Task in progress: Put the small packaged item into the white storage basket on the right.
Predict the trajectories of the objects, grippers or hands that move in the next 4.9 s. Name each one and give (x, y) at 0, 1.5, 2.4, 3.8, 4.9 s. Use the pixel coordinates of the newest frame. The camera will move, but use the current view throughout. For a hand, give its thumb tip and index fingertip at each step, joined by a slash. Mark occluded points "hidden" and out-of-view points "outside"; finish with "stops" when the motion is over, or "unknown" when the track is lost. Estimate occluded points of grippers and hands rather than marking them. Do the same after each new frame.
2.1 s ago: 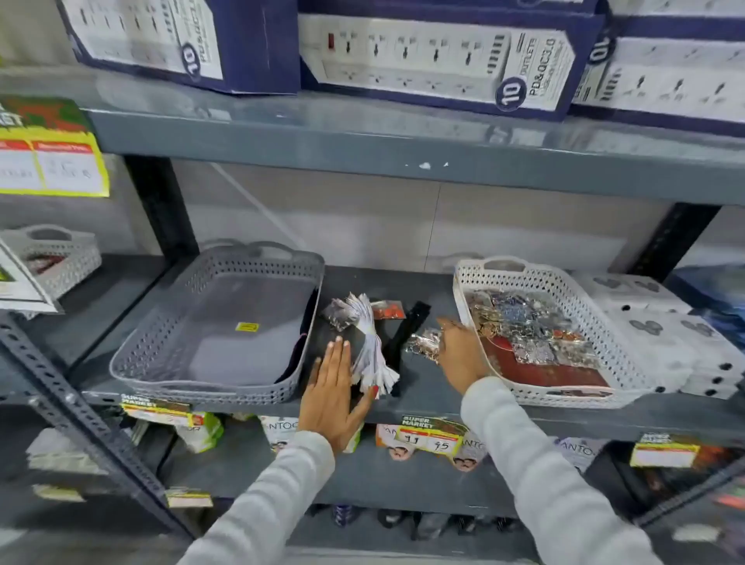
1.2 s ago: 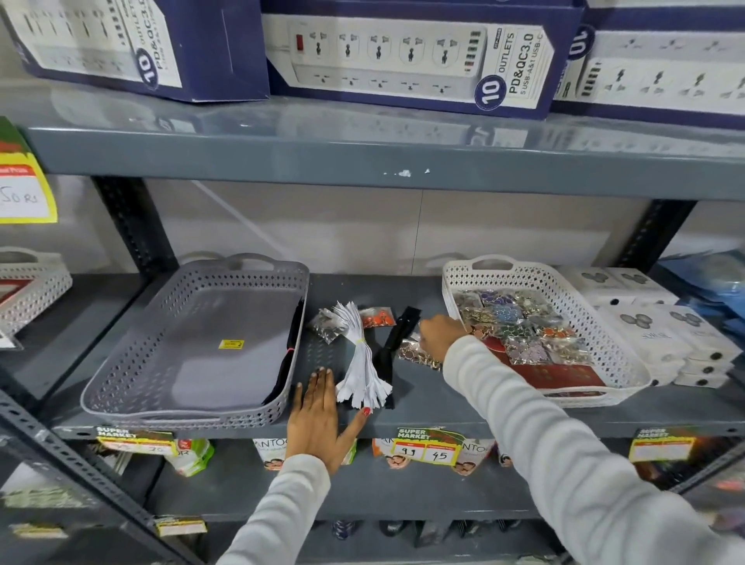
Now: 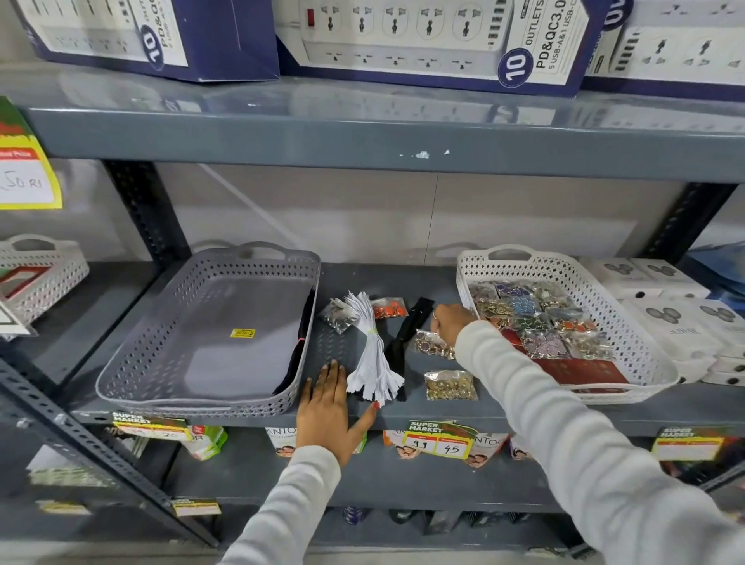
silver bead packet: (433, 344) (450, 361) stops
orange bead packet: (389, 308) (442, 333) hidden hidden (452, 337)
blue bead packet: (336, 316) (336, 316) (342, 305) (444, 313) (444, 313)
black cable tie bundle: (403, 338) (403, 338) (403, 338) (403, 338) (384, 334)
white cable tie bundle: (372, 348) (372, 348) (372, 348) (369, 337) (345, 309)
left hand: (375, 399)/(339, 363) (370, 388)/(340, 389) (375, 408)/(342, 388) (371, 396)/(339, 384) (372, 405)/(340, 382)
right hand: (450, 324)/(441, 325) (450, 308)/(447, 299) (349, 296)/(350, 293) (359, 329)/(371, 316) (374, 313)/(390, 309)

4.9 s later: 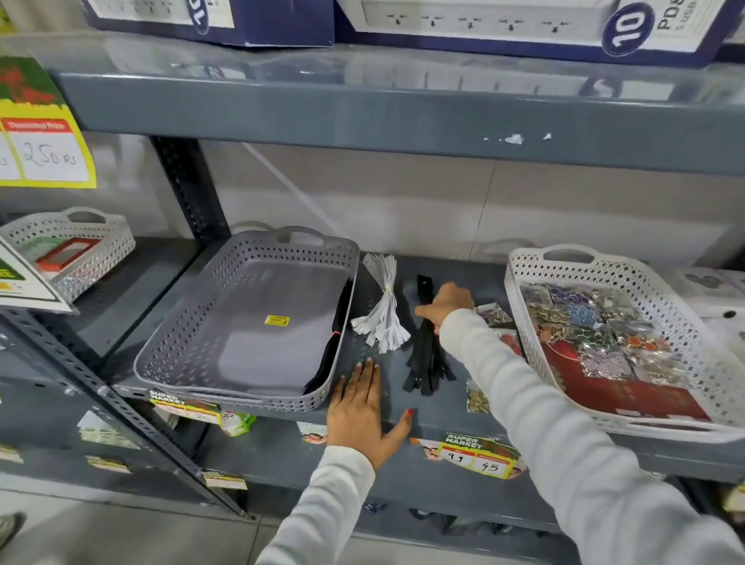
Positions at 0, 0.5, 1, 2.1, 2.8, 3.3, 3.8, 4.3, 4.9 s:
gold bead packet: (477, 398) (477, 398) (496, 408) (549, 323) (556, 343) (561, 356) stops
silver bead packet: (495, 371) (495, 371) (495, 371) (495, 371) (499, 340) (576, 383) hidden hidden (577, 387)
orange bead packet: (509, 341) (509, 341) (509, 341) (509, 341) (509, 341) (509, 341) (509, 341) (493, 339) (637, 399)
black cable tie bundle: (426, 338) (410, 308) stops
left hand: (407, 412)/(373, 382) (409, 415)/(374, 384) (458, 409)/(431, 355) (468, 418)/(435, 362) (464, 415)/(437, 365) (463, 415)/(435, 364) (461, 412)/(435, 362) (463, 410)/(437, 362) (464, 416)/(435, 365)
right hand: (414, 312)/(432, 309) (427, 294)/(422, 288) (493, 379)/(486, 371) (564, 313)/(542, 311) (530, 330)/(505, 324) (598, 365)/(572, 372) (512, 308)/(495, 309) (504, 322)/(488, 321) (636, 373)/(645, 363)

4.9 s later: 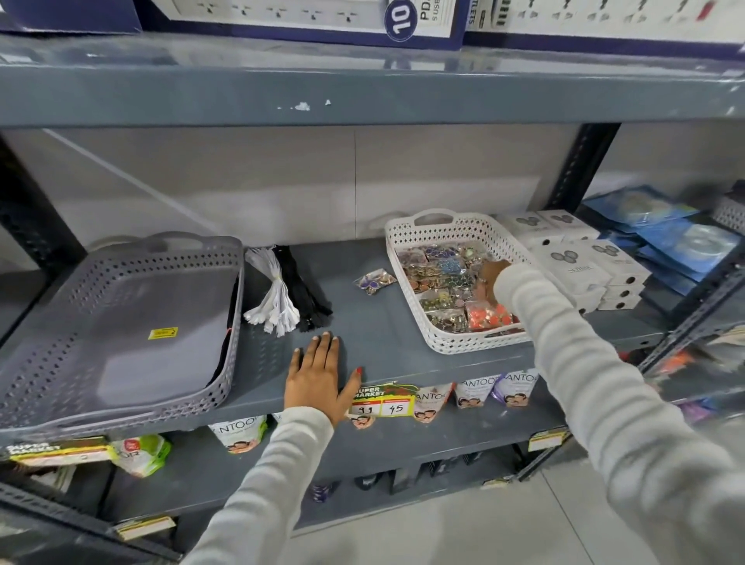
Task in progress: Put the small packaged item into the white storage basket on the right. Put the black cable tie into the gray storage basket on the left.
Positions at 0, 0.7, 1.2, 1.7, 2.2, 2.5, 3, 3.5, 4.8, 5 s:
blue bead packet: (375, 281) (375, 281) (376, 257) (523, 301) (516, 313) stops
black cable tie bundle: (302, 289) (302, 289) (302, 289) (302, 289) (302, 289) (302, 289) (302, 284) (290, 246) (219, 316) (204, 335)
white cable tie bundle: (275, 291) (275, 291) (275, 291) (275, 291) (275, 291) (275, 291) (275, 291) (275, 291) (275, 291) (266, 276)
left hand: (360, 368)/(332, 334) (356, 368)/(329, 350) (361, 368)/(335, 332) (359, 367)/(331, 341) (352, 364)/(325, 328) (295, 304)/(279, 284) (312, 275)/(292, 275) (293, 237)/(281, 247) (222, 270)/(209, 300) (260, 240)/(255, 247)
right hand: (489, 298)/(494, 290) (362, 262)/(359, 257) (393, 238)/(382, 245) (528, 277)/(531, 273) (492, 269)/(487, 265) (369, 302)/(367, 291) (341, 350)/(355, 355) (339, 348)/(354, 345) (342, 338)/(355, 317) (341, 336)/(354, 315)

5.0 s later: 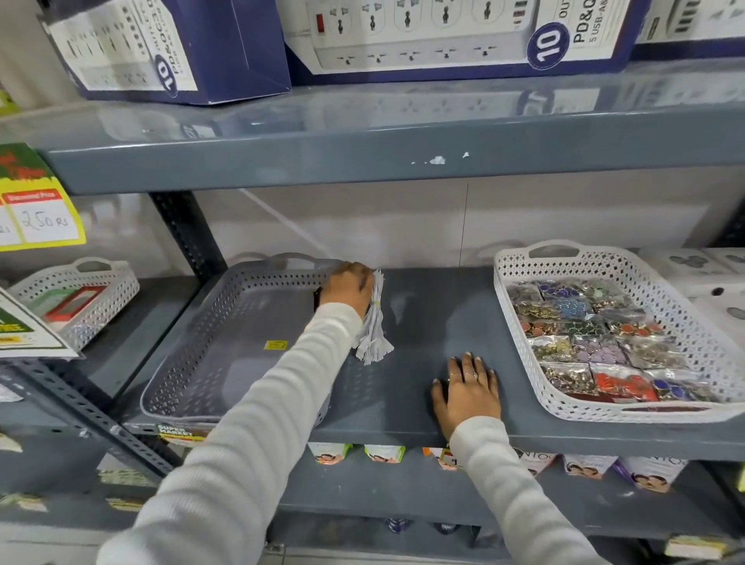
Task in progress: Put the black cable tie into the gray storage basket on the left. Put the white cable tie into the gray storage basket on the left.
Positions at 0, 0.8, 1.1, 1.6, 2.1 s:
white cable tie bundle: (374, 318) (330, 244) (273, 292) (306, 337) (302, 355)
left hand: (367, 270)/(360, 275) (334, 249)/(328, 236) (273, 302)/(271, 299) (313, 344)/(314, 335) (302, 366)/(307, 333)

